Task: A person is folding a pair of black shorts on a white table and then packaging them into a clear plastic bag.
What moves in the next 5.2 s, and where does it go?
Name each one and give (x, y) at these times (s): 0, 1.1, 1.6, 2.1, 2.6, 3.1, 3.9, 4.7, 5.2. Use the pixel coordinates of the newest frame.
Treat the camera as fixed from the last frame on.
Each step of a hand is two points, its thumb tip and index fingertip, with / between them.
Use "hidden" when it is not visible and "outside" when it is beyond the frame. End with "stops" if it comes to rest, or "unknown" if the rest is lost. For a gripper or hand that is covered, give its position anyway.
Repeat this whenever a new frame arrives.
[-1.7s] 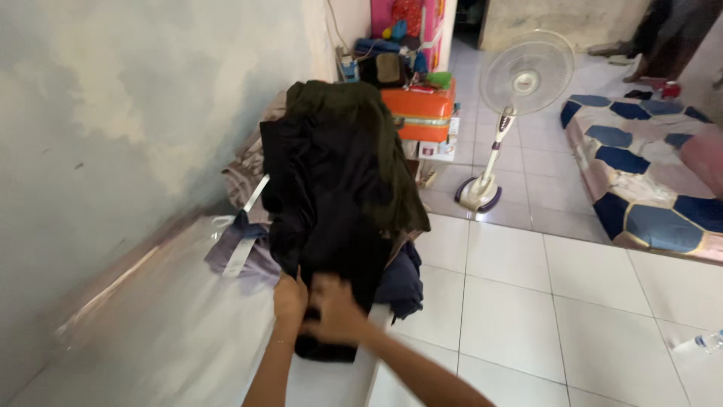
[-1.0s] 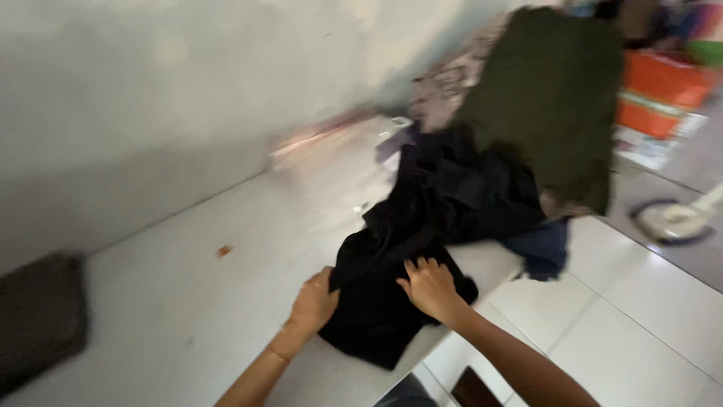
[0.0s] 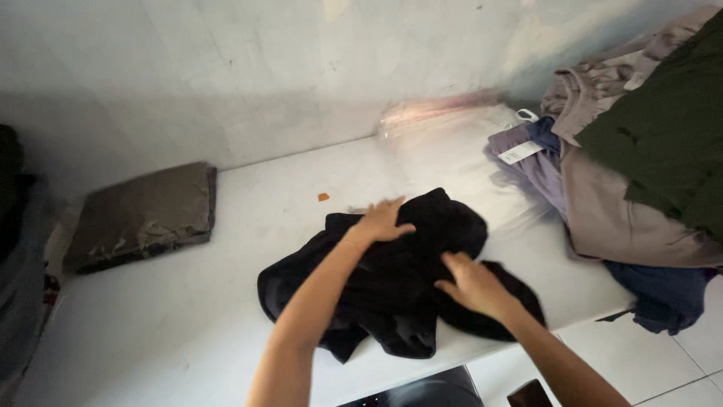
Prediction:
black shorts: (395, 277) (329, 272) (336, 270) (311, 240) (331, 299) (337, 313) (342, 317) (342, 332) (338, 334)
left hand: (417, 228)/(404, 198) (190, 243)/(195, 245) (249, 271)/(251, 278) (191, 211)/(202, 210) (219, 344)/(216, 359) (225, 324)/(229, 334) (238, 266)/(246, 276) (231, 315)/(238, 338) (216, 298)/(234, 303)
right hand: (441, 286)/(443, 259) (414, 270)/(412, 266) (390, 258)/(419, 265) (386, 205)/(392, 196) (465, 294)/(442, 272) (455, 295)/(446, 285) (394, 223)/(397, 214) (426, 242)/(432, 255) (410, 253)/(427, 260)

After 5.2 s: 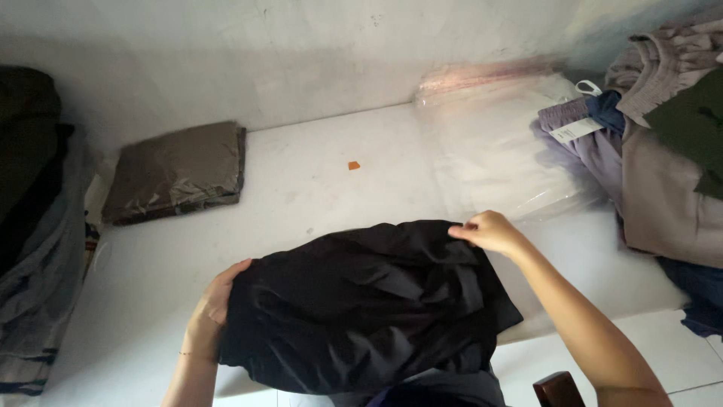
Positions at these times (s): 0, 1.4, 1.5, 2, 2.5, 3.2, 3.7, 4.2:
black shorts: (367, 308) (372, 277) (370, 271) (369, 270) (370, 258) (367, 263) (366, 265) (361, 263)
left hand: (248, 261)/(265, 267) (266, 228)/(265, 227) (260, 219)/(257, 221) (255, 247)/(234, 251) (243, 229)/(240, 237) (252, 305)/(239, 270) (238, 260)/(223, 254) (222, 261)/(228, 253)
right hand: (449, 232)/(465, 241) (440, 195)/(437, 180) (447, 176)/(446, 168) (471, 306)/(448, 275) (446, 183)/(462, 178) (444, 278)/(466, 266) (462, 238)/(463, 231) (470, 199)/(472, 193)

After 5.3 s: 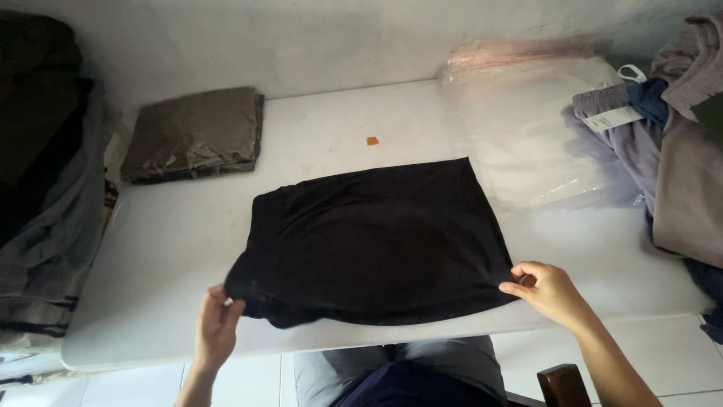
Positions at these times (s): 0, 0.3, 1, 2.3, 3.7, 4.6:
black shorts: (373, 245) (376, 246) (376, 256) (378, 249) (371, 229) (385, 235)
left hand: (239, 303)/(236, 291) (245, 294)/(227, 266) (244, 225)/(247, 222) (270, 186)/(260, 180) (243, 269)/(222, 253) (355, 199)/(350, 190)
right hand: (502, 289)/(513, 286) (503, 290)/(522, 292) (489, 201)/(496, 201) (462, 165)/(471, 159) (492, 290)/(481, 275) (335, 324)/(331, 326)

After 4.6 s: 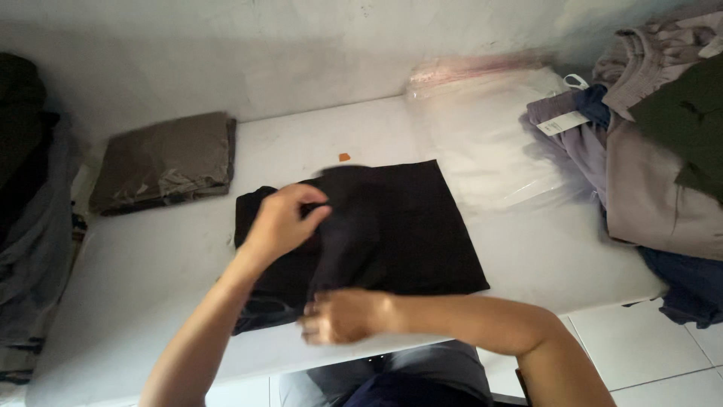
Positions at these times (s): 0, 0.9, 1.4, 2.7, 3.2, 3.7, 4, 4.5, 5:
left hand: (327, 209)/(322, 201) (430, 199)/(432, 186) (449, 193)/(442, 174) (268, 340)/(271, 335) (250, 319)/(245, 327) (239, 337)/(252, 335) (240, 324)/(252, 320) (237, 318)/(239, 320) (262, 300)/(256, 298)
right hand: (317, 334)/(313, 336) (444, 299)/(445, 299) (486, 302)/(479, 299) (373, 315)/(379, 310) (372, 315)/(378, 312) (379, 344)/(382, 344) (476, 298)/(472, 301) (459, 267)/(464, 276) (343, 201)/(349, 192)

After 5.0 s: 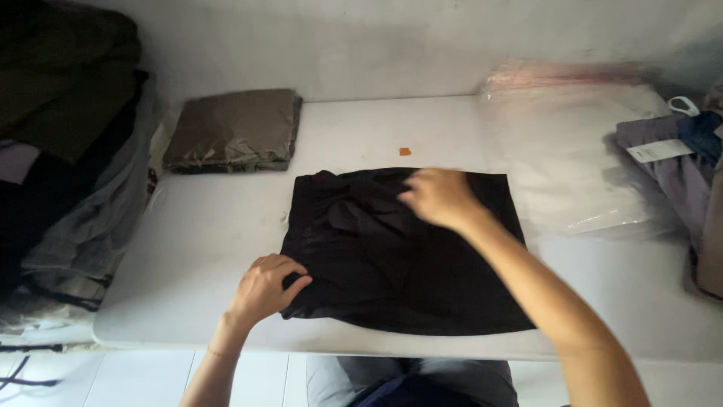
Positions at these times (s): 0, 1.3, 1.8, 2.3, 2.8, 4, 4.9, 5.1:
left hand: (309, 278)/(303, 276) (342, 185)/(344, 167) (346, 170)/(336, 168) (330, 164)/(320, 163) (300, 215)/(284, 211) (286, 266)/(284, 227) (288, 300)/(291, 264) (293, 296)/(292, 286)
right hand: (402, 194)/(408, 186) (451, 232)/(454, 231) (486, 174)/(506, 171) (506, 177)/(522, 163) (512, 228)/(522, 223) (532, 304)/(529, 283) (537, 313)/(527, 280) (533, 299)/(536, 299)

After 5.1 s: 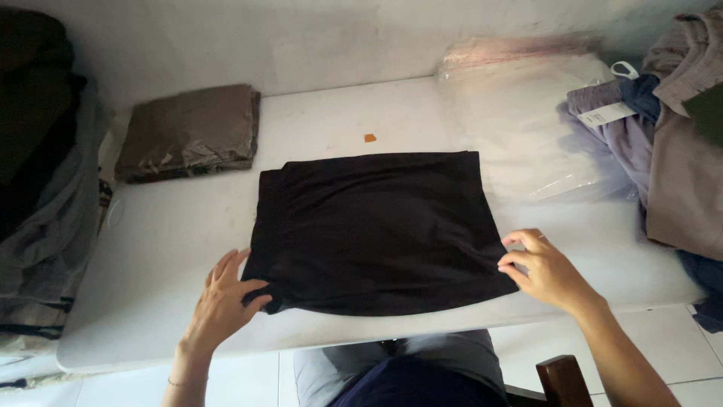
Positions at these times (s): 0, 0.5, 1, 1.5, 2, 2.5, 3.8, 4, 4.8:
left hand: (268, 299)/(266, 289) (276, 307)/(271, 290) (257, 310)/(258, 309) (365, 302)/(367, 292) (476, 306)/(476, 308) (498, 284)/(496, 287) (290, 151)/(290, 159) (290, 161)/(280, 166) (305, 187)/(314, 180)
right hand: (503, 271)/(505, 271) (506, 272)/(506, 271) (521, 276)/(508, 283) (483, 205)/(480, 204) (461, 157)/(463, 157) (459, 157)/(459, 154) (447, 170)/(450, 158) stops

